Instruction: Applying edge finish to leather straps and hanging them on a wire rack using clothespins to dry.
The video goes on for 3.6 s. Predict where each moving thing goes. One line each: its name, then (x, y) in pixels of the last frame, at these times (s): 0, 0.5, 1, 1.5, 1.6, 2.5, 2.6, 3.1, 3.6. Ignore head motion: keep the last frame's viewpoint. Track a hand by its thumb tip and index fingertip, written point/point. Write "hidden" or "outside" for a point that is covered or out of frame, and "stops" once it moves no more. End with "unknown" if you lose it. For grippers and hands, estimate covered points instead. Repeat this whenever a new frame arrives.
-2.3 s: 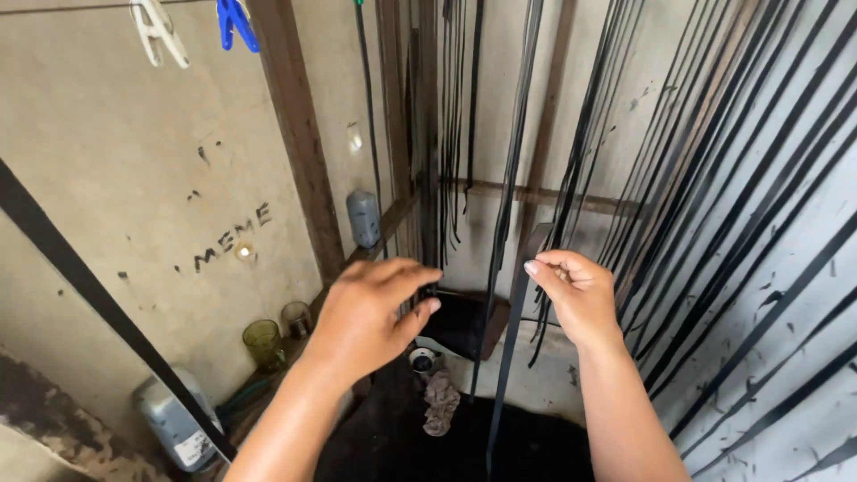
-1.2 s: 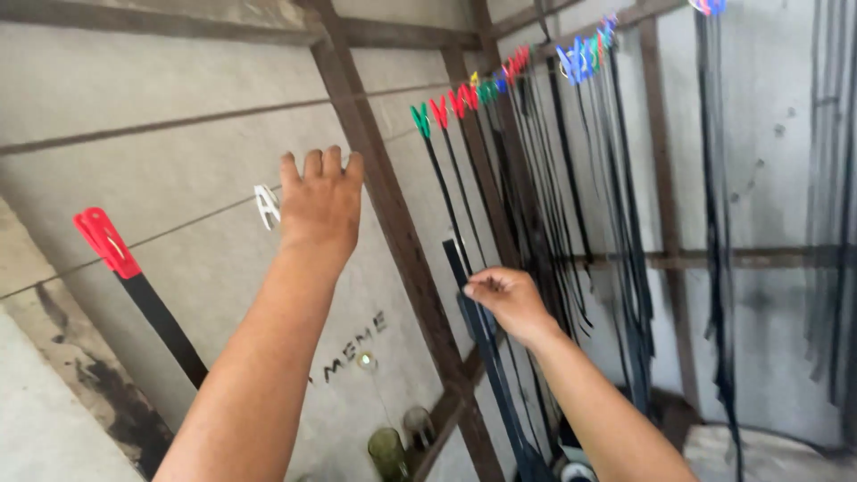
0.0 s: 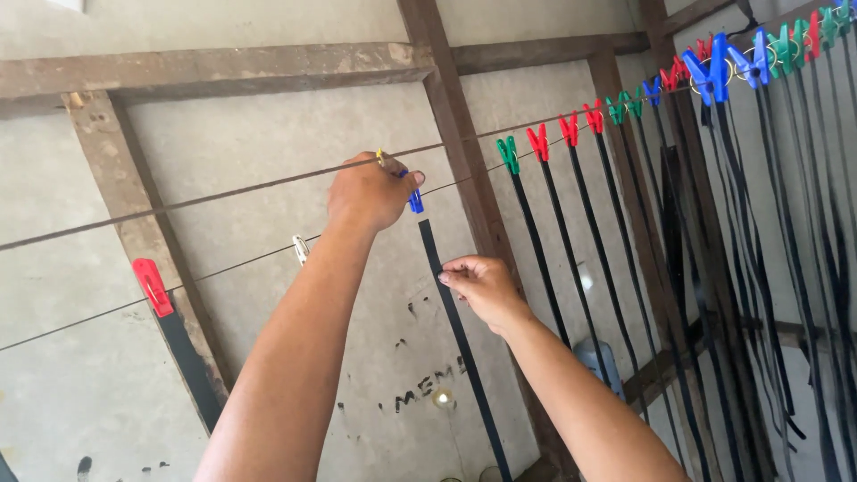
black leather strap: (465, 351) (464, 347) (466, 346) (467, 350) (470, 349) (517, 345) stops
blue clothespin: (414, 198) (419, 200) (419, 201) (423, 201) (426, 198) (480, 179) stops
left hand: (418, 179)/(404, 175) (420, 179)/(413, 181) (424, 187)/(411, 181) (426, 183)/(410, 179) (428, 181)/(411, 178) (487, 156)/(469, 167) (488, 155)/(471, 171) (489, 158)/(471, 166) (487, 162)/(468, 163)
right hand: (442, 277)/(440, 267) (440, 264)/(438, 256) (439, 262)/(437, 253) (452, 288)/(452, 278) (460, 309)/(461, 296) (536, 413)/(551, 395) (538, 417)/(553, 394) (540, 429)/(555, 406) (540, 434)/(556, 412)

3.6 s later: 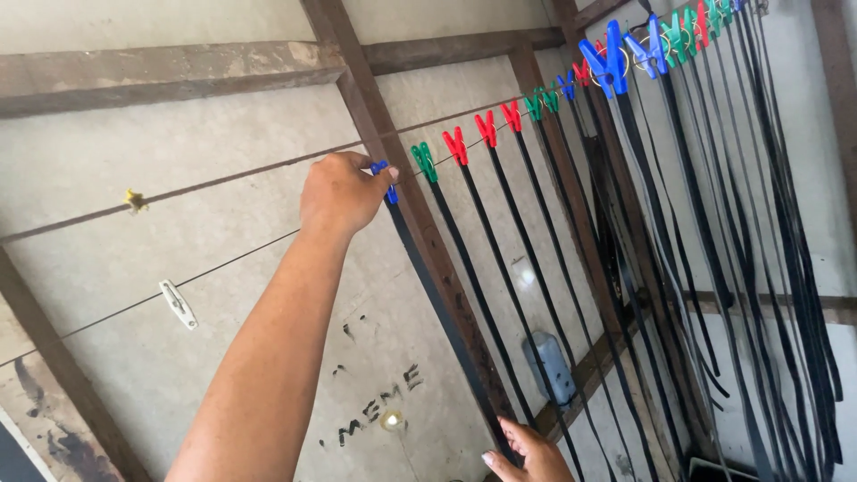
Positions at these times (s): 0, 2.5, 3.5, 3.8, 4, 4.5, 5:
black leather strap: (462, 351) outside stops
right hand: (485, 445)/(501, 417) outside outside outside outside outside unknown

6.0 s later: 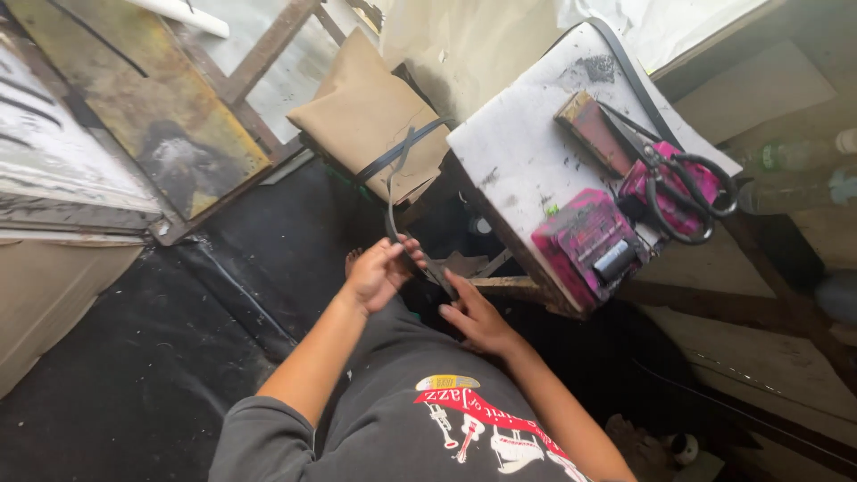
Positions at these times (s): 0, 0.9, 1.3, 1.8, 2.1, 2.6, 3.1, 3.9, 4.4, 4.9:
black leather strap: (396, 241) (428, 243) (434, 265) (434, 237) (378, 265) (552, 402) (569, 389) (662, 383) (680, 393) (676, 387)
left hand: (400, 245)/(405, 238) (384, 176)/(405, 180) (377, 161)/(404, 157) (370, 119)/(391, 116) (177, 92)/(187, 91) (542, 402)/(552, 397) (451, 320)/(443, 324) (625, 365)/(626, 370) (630, 370)/(632, 371) (580, 351)/(588, 338)
right hand: (444, 311)/(446, 273) (529, 385)/(522, 393) (505, 438)/(501, 439) (527, 396)/(525, 400) (573, 428)/(568, 437) (546, 399)/(546, 419) (672, 439)/(674, 469) (746, 401)/(669, 391) (702, 376)/(666, 388) (749, 395)/(732, 397)

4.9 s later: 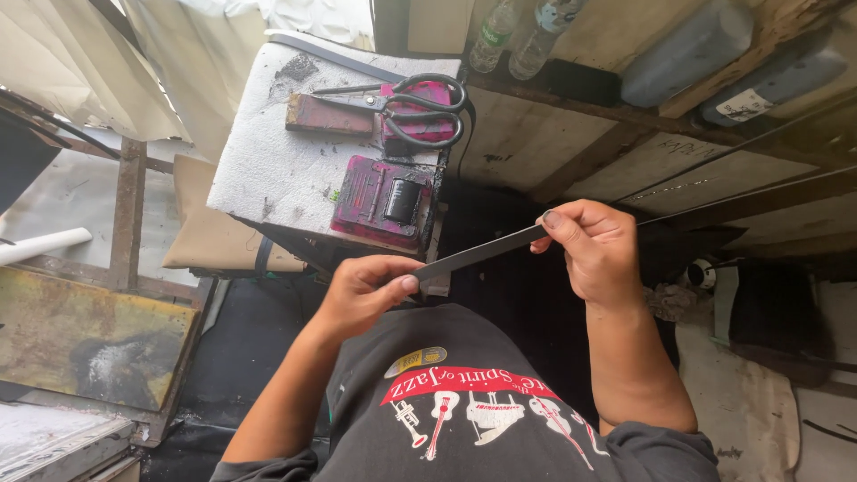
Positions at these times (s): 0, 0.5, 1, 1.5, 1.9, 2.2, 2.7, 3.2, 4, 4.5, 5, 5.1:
black leather strap: (475, 253) (441, 261) (353, 240) (309, 192) (331, 173) (344, 167) (332, 161) (291, 151) (243, 150) (291, 178) (247, 168) (247, 169)
left hand: (415, 279)/(421, 264) (372, 276)/(380, 257) (238, 258)/(232, 248) (217, 182)/(201, 182) (240, 156)/(220, 160) (257, 160)/(239, 160) (241, 148)/(221, 152) (189, 135)/(175, 144) (136, 120)/(118, 120) (280, 172)/(268, 155) (364, 186)/(370, 183) (366, 187)/(370, 183)
right hand: (547, 215)/(541, 226) (520, 249)/(522, 230) (507, 232)/(500, 222) (431, 188)/(431, 180) (411, 190)/(413, 180) (403, 187)/(411, 176) (406, 186)/(412, 177) (404, 180)/(408, 180) (398, 181)/(387, 184) (401, 182)/(388, 186) stops

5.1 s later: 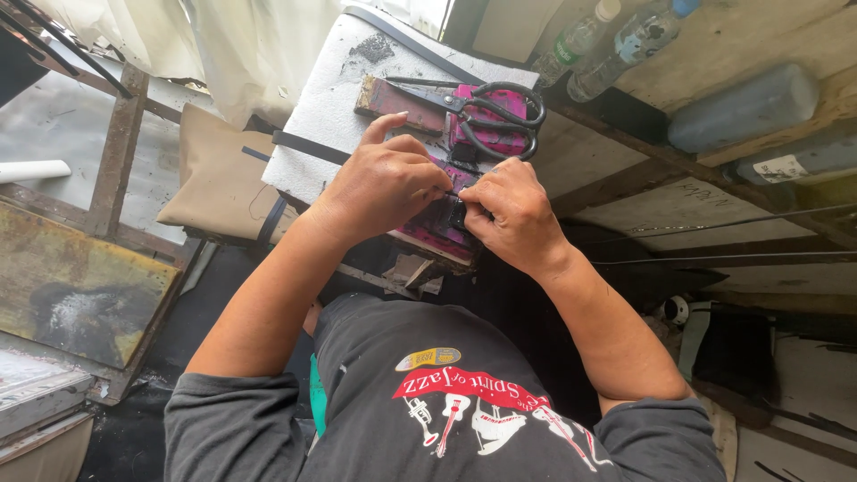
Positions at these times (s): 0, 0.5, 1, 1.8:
black leather strap: (319, 151) (320, 147) (329, 148) (478, 204)
right hand: (473, 195)/(464, 202) (488, 200)/(481, 206) (524, 214)/(518, 220) (622, 262)/(618, 263)

